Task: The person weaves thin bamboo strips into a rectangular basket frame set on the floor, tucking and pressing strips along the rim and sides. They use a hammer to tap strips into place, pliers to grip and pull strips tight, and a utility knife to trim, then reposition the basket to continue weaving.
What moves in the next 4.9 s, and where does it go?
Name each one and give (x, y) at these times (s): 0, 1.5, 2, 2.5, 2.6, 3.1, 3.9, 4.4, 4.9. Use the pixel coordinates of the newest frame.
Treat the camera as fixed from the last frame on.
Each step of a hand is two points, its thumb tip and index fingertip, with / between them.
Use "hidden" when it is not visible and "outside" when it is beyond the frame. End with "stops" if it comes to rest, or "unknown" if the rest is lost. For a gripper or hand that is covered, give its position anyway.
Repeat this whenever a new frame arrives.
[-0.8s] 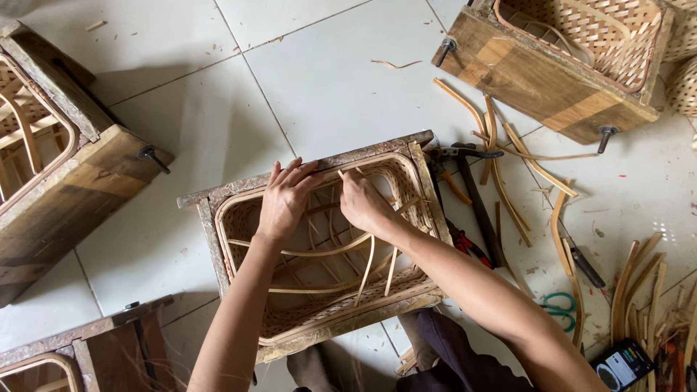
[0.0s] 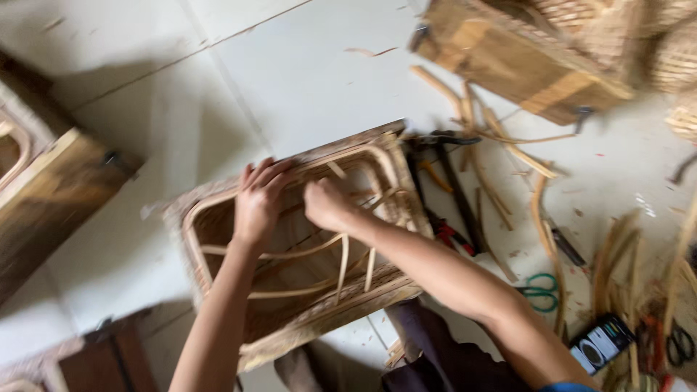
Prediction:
flat bamboo strip: (516, 151) (529, 155) (385, 205) (318, 242) (316, 243) (330, 239) (325, 239) (315, 243) (315, 243)
curved bamboo strip: (538, 215) (538, 215) (538, 215) (538, 215) (538, 215) (538, 215) (538, 215) (538, 215) (514, 203)
left hand: (278, 184)/(291, 170) (234, 197)/(232, 193) (276, 181)/(278, 172) (278, 181)/(282, 171) (278, 182)/(283, 172) (275, 184)/(282, 171) (264, 188)/(273, 174) (195, 204)/(206, 188) (175, 226)/(181, 203)
right hand: (316, 199)/(318, 207) (547, 171)/(558, 174) (406, 114)/(395, 113) (308, 170)/(304, 181) (304, 172)/(302, 182) (308, 188)/(309, 183) (304, 199)/(304, 190) (329, 218)/(322, 202) (514, 178)/(511, 179)

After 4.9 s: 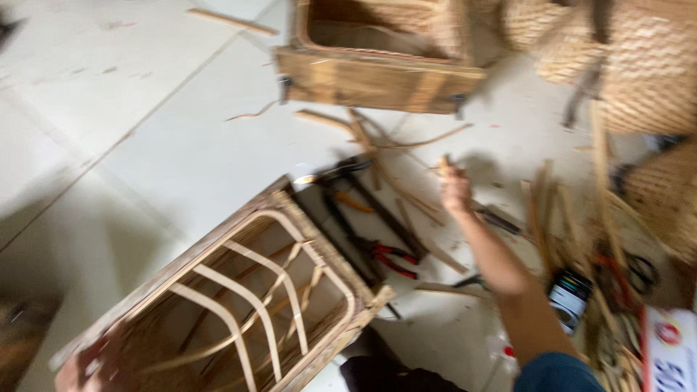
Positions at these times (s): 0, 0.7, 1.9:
curved bamboo strip: (453, 189) (235, 309) (262, 316)
left hand: (127, 342)/(125, 316) (181, 286)/(179, 278) (187, 281)/(187, 270)
right hand: (449, 164)/(447, 166) (239, 212)/(230, 219) (243, 274)/(242, 272)

